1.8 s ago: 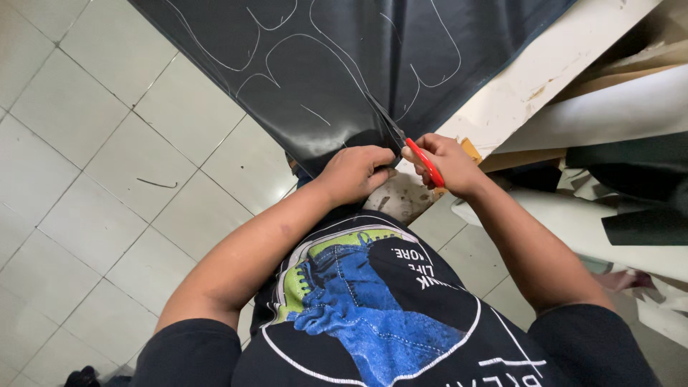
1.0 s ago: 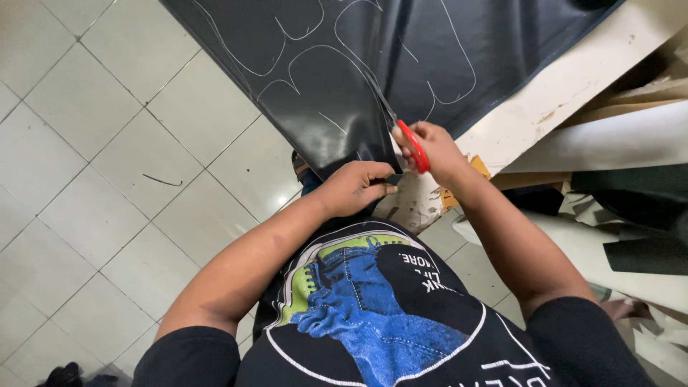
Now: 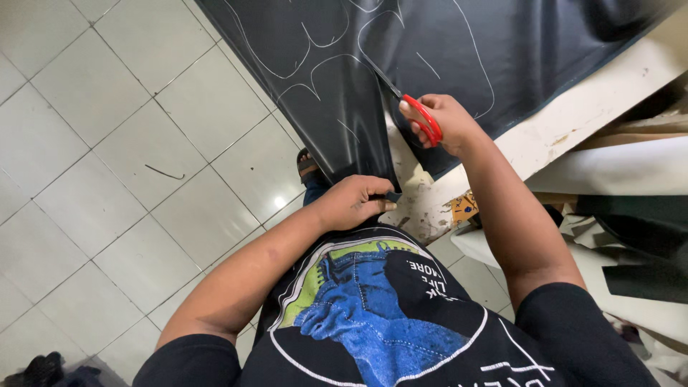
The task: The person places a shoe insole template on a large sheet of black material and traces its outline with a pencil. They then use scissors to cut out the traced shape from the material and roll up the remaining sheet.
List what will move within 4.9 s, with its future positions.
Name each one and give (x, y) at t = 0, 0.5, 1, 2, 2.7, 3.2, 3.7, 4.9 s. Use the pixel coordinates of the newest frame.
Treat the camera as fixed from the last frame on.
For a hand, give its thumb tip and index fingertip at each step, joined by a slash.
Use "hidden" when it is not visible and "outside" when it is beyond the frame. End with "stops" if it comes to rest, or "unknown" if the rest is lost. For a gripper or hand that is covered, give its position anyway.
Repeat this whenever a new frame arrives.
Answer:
red-handled scissors: (406, 101) (400, 87) (394, 69) (398, 74) (407, 53) (404, 36) (396, 24) outside
black sheet with traced insole outlines: (317, 81) (319, 83) (324, 77) outside outside outside outside outside
left hand: (393, 209)/(390, 203) (379, 214)/(374, 211) (351, 204)/(349, 199) (374, 77)/(370, 38) (368, 81)/(376, 62) (369, 81)/(375, 57) (360, 84)/(363, 58) (336, 86)/(346, 57)
right hand: (402, 102)/(407, 116) (392, 84)/(400, 102) (385, 65)/(390, 87) (394, 77)/(391, 91) (402, 50)/(407, 71) (398, 34)/(402, 55) (390, 22)/(397, 43) outside

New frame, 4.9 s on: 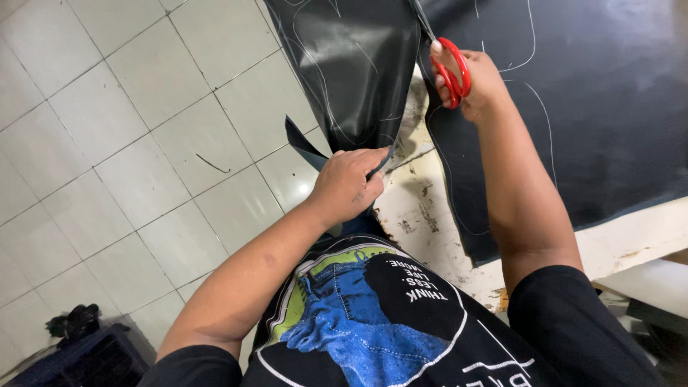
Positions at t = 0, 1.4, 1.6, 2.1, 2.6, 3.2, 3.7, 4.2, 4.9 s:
red-handled scissors: (441, 49) outside (423, 0) (420, 19) outside outside outside outside outside
black sheet with traced insole outlines: (349, 65) outside outside outside outside outside outside outside outside
left hand: (378, 179)/(392, 152) (176, 44)/(183, 28) outside (365, 13)/outside outside outside outside outside outside
right hand: (434, 45)/(439, 69) outside/(421, 21) outside/(420, 24) (412, 18)/(419, 39) outside/(400, 19) outside outside outside outside

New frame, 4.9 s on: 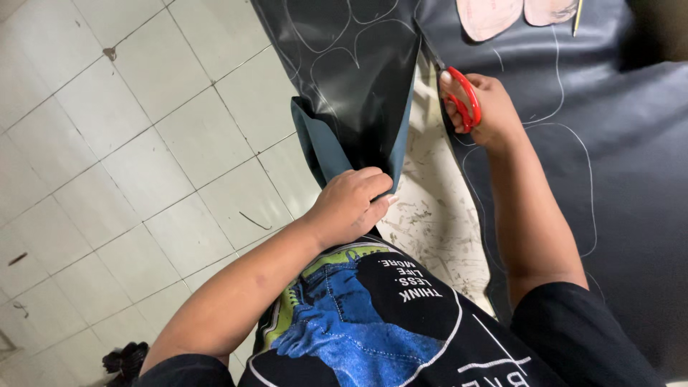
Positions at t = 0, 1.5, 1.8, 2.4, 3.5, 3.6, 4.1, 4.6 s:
red-handled scissors: (450, 76) (487, 94) (465, 101) (451, 82) outside outside outside outside
black sheet with traced insole outlines: (355, 81) outside outside outside outside outside outside outside
left hand: (394, 201)/(386, 194) (406, 100)/(418, 24) (404, 135)/(401, 121) (377, 139)/(363, 134) (346, 130)/(330, 130) (344, 130)/(327, 127) (314, 119)/(288, 122) (274, 105)/(247, 108)
right hand: (444, 74)/(446, 93) (480, 92)/(481, 108) (456, 101)/(463, 119) (442, 81)/(448, 103) outside/(451, 6) outside outside outside

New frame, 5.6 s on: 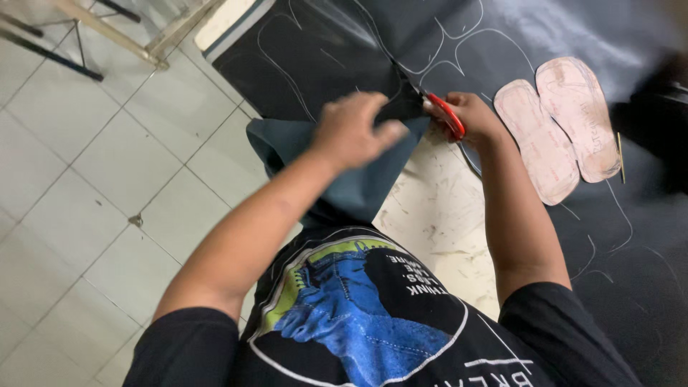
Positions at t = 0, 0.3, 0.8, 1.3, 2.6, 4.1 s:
red-handled scissors: (432, 100) (433, 106) (417, 94) (413, 89) (394, 53) outside
black sheet with traced insole outlines: (317, 91) (315, 84) (311, 92) (309, 87) (306, 83) (260, 105)
left hand: (394, 131)/(378, 101) (407, 168)/(395, 141) (392, 167)/(380, 157) (385, 164)/(374, 158) (371, 169)/(366, 155) (310, 198)/(305, 170)
right hand: (426, 103)/(432, 113) (427, 112)/(438, 123) (411, 103)/(417, 120) (403, 96)/(412, 111) (386, 55)/(397, 72) (369, 3)/outside

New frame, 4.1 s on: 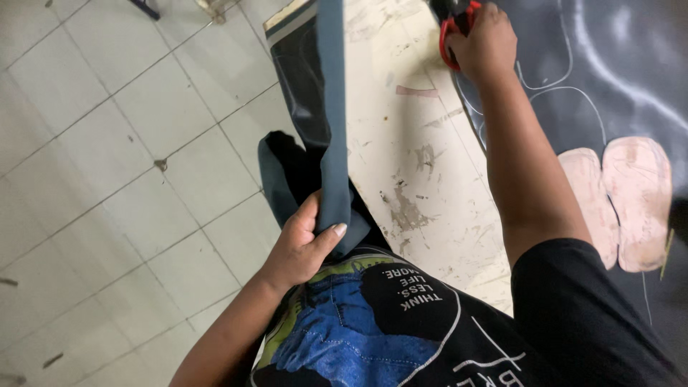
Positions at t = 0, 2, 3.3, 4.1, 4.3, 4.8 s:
black sheet with traced insole outlines: (317, 124) (531, 238) (610, 303) (541, 324) (569, 331) (660, 381)
left hand: (343, 227)/(344, 196) (589, 199)/(638, 173) outside (512, 225)/(504, 200) (585, 212)/(585, 203) outside
right hand: (452, 29)/(473, 9) (569, 307)/(579, 306) (467, 324)/(494, 317) outside outside outside

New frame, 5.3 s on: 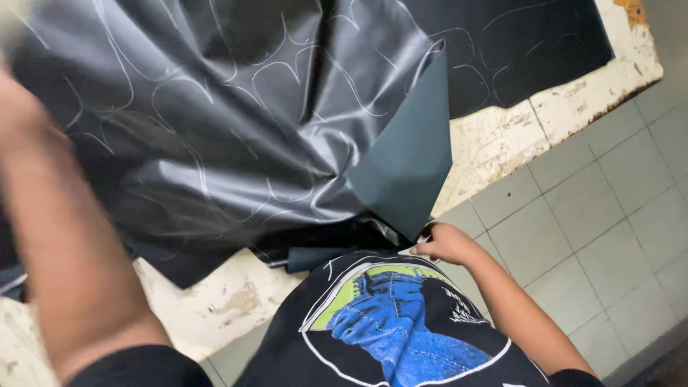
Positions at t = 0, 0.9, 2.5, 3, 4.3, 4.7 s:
black sheet with traced insole outlines: (258, 134) (314, 165) (336, 192) (311, 157) (297, 169) (298, 164)
left hand: (46, 74)/outside (284, 283)/(266, 292) (83, 327)/(64, 317) (248, 283)/(229, 277) (270, 304)/(246, 305) (324, 250)/(325, 230)
right hand: (415, 242)/(421, 232) (458, 165)/(451, 151) (608, 48)/(617, 24) (452, 157)/(471, 135) (395, 229)/(389, 220) (401, 219)/(392, 197)

